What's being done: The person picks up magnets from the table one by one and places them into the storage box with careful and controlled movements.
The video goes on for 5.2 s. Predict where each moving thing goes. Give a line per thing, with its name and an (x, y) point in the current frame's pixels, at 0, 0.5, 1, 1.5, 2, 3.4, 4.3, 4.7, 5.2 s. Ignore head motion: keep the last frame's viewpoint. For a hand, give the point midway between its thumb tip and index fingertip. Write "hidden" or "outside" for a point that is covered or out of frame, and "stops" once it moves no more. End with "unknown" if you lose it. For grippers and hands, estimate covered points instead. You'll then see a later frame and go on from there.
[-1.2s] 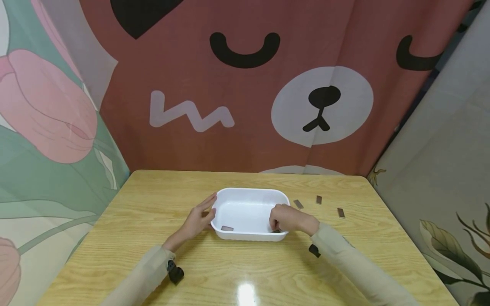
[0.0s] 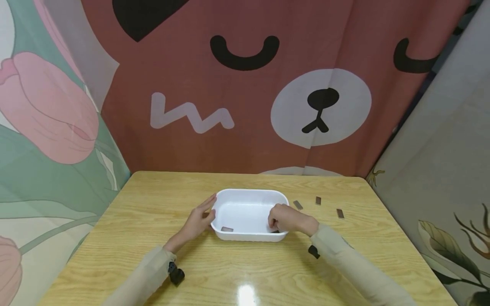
right hand: (281, 225) (276, 226) (275, 226) (271, 224) (271, 224) (273, 218) (276, 215) (278, 214) (283, 213)

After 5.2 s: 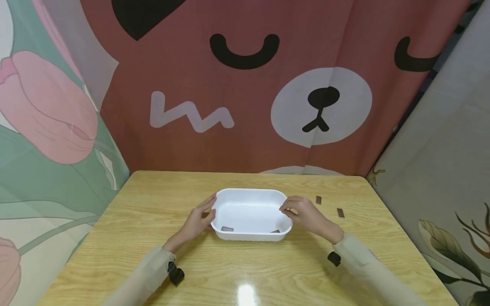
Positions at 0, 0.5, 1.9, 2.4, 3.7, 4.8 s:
right hand: (283, 213) (288, 211) (294, 204) (295, 202) (300, 204) (301, 208)

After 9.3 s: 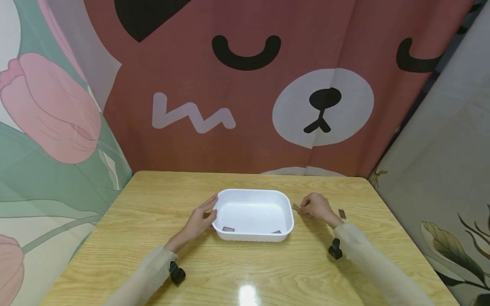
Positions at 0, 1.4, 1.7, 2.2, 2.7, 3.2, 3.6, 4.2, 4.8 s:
small dark rectangular magnet: (296, 207) (296, 205) (296, 201) (296, 198) (295, 197) (294, 195) (293, 194) (292, 190) (290, 188)
right hand: (302, 211) (303, 207) (302, 205) (301, 202) (300, 201) (299, 199) (298, 197) (296, 192) (295, 190)

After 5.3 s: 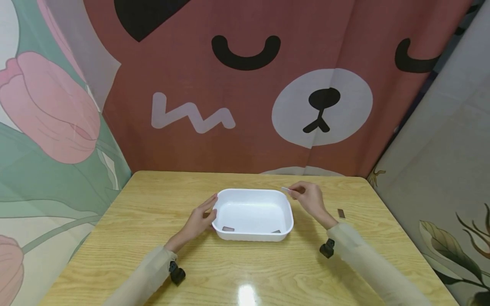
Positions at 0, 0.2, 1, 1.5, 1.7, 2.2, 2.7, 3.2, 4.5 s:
small dark rectangular magnet: (286, 189) (284, 189) (280, 189) (277, 191) (277, 192) (275, 194) (272, 195) (268, 197) (264, 198)
right hand: (291, 191) (290, 191) (286, 191) (283, 192) (283, 192) (280, 194) (277, 195) (274, 197) (270, 198)

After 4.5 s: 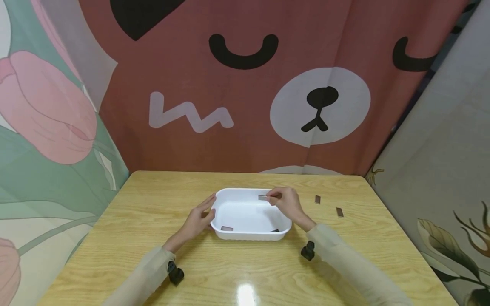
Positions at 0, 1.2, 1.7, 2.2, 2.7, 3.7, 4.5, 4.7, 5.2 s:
small dark rectangular magnet: (263, 197) (256, 199) (252, 200) (250, 201) (247, 202) (242, 204) (239, 204) (238, 205) (235, 205)
right hand: (268, 197) (260, 200) (258, 200) (255, 201) (252, 201) (247, 203) (244, 203) (243, 203) (240, 204)

